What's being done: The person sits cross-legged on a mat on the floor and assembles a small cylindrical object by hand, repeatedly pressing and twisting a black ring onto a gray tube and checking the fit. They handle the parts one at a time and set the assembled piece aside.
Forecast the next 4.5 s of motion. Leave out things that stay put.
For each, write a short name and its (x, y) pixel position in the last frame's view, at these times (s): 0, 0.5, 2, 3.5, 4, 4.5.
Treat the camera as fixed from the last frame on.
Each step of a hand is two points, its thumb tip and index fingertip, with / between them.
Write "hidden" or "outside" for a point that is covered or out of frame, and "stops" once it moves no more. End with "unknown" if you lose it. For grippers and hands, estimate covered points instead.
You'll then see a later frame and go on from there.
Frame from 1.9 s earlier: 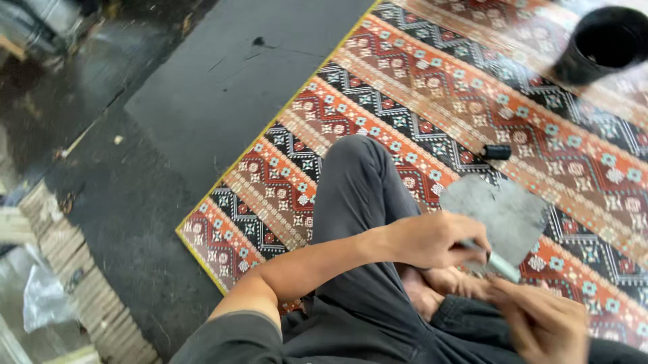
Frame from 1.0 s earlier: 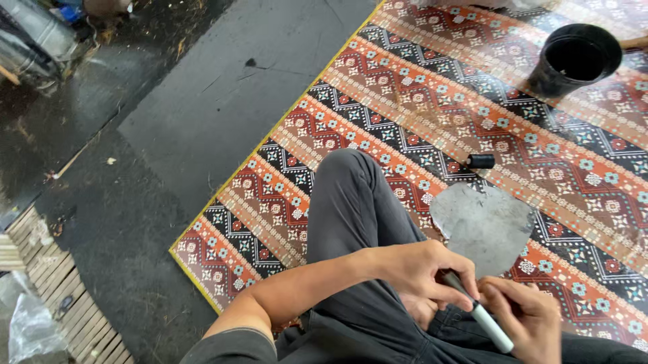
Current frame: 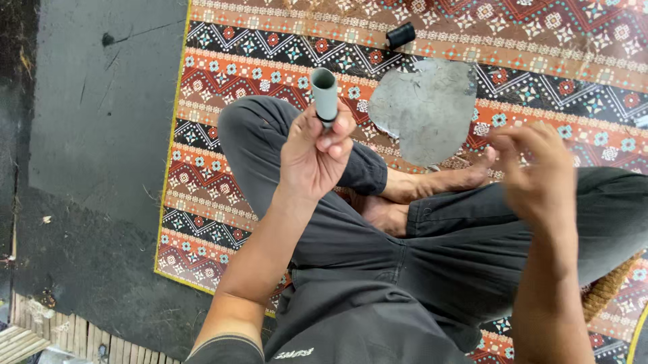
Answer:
gray tube with black thread band: (325, 99) (345, 129) (401, 142) (407, 181) (403, 178) (367, 143)
left hand: (308, 120)/(337, 107) (326, 138)/(352, 134) (390, 151)/(387, 135) (387, 187)/(395, 175) (414, 209)/(402, 180) (365, 153)/(377, 146)
right hand: (498, 137)/(495, 131) (405, 159)/(399, 171) (427, 183)/(416, 179) (394, 206)/(393, 193) (406, 201)/(403, 184) (423, 170)/(422, 166)

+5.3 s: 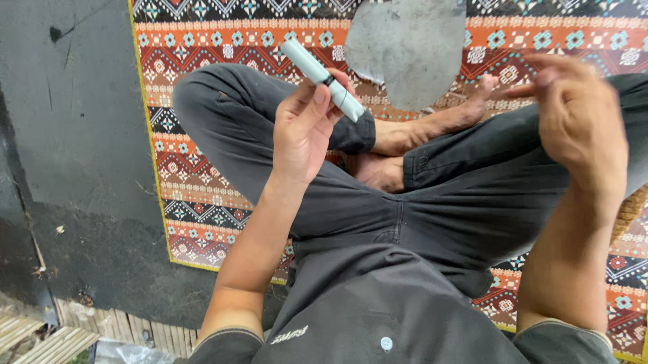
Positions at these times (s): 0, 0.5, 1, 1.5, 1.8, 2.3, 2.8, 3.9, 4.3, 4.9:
gray tube with black thread band: (324, 79) (352, 78) (356, 67) (360, 73) (399, 87) (408, 96) (411, 85) (395, 117) (352, 149) (329, 148)
left hand: (319, 90)/(339, 79) (362, 96)/(370, 79) (354, 81)/(373, 74) (362, 88)/(377, 80) (375, 98)/(404, 95) (391, 112)/(382, 94) (394, 105)/(390, 90) (386, 135)/(387, 113) (351, 156)/(353, 140) (321, 156)/(316, 136)
right hand: (539, 72)/(525, 89) (357, 152)/(363, 107) (419, 118)/(432, 77) (448, 110)/(429, 130) (524, 60)/(476, 98) (401, 112)/(409, 99) (407, 104)/(412, 103) (396, 145)/(386, 131) (373, 179)/(374, 162) (356, 168)/(342, 152)

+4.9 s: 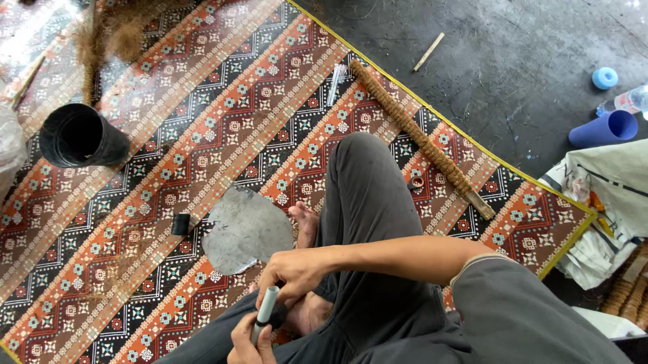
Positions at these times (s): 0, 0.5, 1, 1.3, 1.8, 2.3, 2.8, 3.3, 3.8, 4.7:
gray tube with black thread band: (264, 312) (208, 341) (225, 313) (233, 298) (241, 258) (233, 260) (258, 277) (296, 264) (280, 277) (12, 360)
left hand: (263, 324)/(249, 316) (227, 347)/(221, 345) (226, 326)/(222, 314) (235, 313)/(222, 302) (241, 272)/(228, 269) (236, 272)/(219, 268) (261, 278)/(253, 272) (285, 276)/(274, 270) (275, 285)/(267, 282) outside/(56, 354)
right hand: (277, 308)/(260, 310) (280, 203)/(276, 215) (248, 320)/(237, 315) (265, 308)/(248, 304) (273, 266)/(251, 267) (269, 273)/(263, 269) (287, 251)/(277, 253) (290, 252)/(290, 254) (284, 283)/(271, 283) (269, 192)/(278, 198)

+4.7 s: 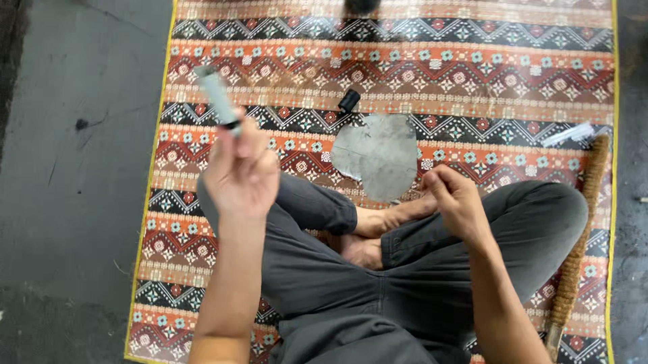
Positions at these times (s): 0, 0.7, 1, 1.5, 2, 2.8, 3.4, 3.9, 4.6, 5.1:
gray tube with black thread band: (219, 99) (351, 207) (356, 193) (374, 244) (364, 242) (313, 148) (231, 149) (326, 174) (322, 144) (356, 163)
left hand: (219, 135)/(237, 125) (359, 212)/(358, 198) (351, 206)/(345, 198) (363, 238)/(360, 228) (351, 242)/(353, 233) (300, 165)/(319, 165) (235, 167)/(255, 160) (305, 178)/(318, 170) (311, 158)/(316, 148) (348, 172)/(338, 159)
right hand: (426, 175)/(422, 184) (380, 216)/(375, 205) (381, 235)/(373, 227) (382, 214)/(379, 213) (379, 215)/(382, 221) (389, 174)/(382, 181) (433, 158)/(426, 165) (407, 181)/(401, 165) (375, 203)/(367, 196) (404, 215)/(390, 210)

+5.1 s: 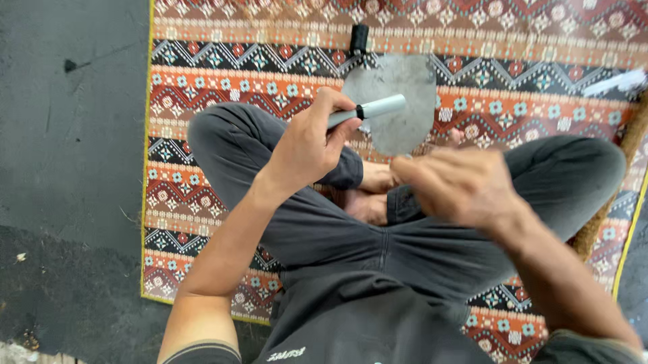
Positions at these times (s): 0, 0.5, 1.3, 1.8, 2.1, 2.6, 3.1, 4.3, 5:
gray tube with black thread band: (367, 110) (367, 126) (375, 252) (354, 201) (358, 244) (332, 229) (264, 306) hidden (233, 223)
black thread spool: (358, 39) (358, 39) (358, 39) (358, 39) (358, 39) (358, 39) (392, 47) (363, 117) hidden
left hand: (357, 120)/(346, 105) (363, 144)/(357, 127) (357, 244)/(359, 230) (345, 211)/(343, 200) (342, 231)/(341, 221) (318, 231)/(333, 211) (243, 283)/(266, 274) outside (208, 208)/(218, 188)
right hand: (418, 172)/(402, 165) (391, 173)/(373, 160) (387, 207)/(379, 199) (374, 231)/(364, 223) (374, 217)/(362, 208) (348, 218)/(342, 211) (398, 55)/(405, 35) (359, 123)/(363, 109) (334, 70)/(332, 46)

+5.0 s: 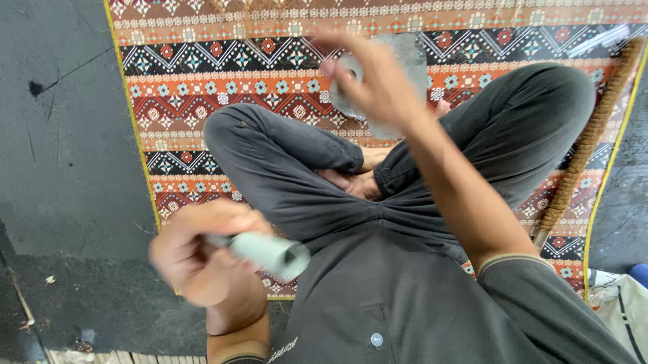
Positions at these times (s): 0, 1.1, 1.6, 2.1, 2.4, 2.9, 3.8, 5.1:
gray tube with black thread band: (258, 251) (322, 150) (317, 176) (335, 207) (325, 235) (309, 223) (324, 204) (353, 148)
left hand: (232, 242)/(237, 221) (316, 158)/(310, 147) (319, 187)/(313, 176) (324, 206)/(314, 194) (314, 225)/(300, 213) (305, 231)/(294, 220) (315, 212)/(306, 196) (358, 161)/(336, 144)
right hand: (320, 64)/(313, 35) (347, 168)/(339, 165) (356, 174)/(349, 170) (345, 187)/(337, 181) (327, 196)/(321, 189) (324, 210)/(315, 207) (341, 187)/(330, 182) (356, 111)/(352, 127)

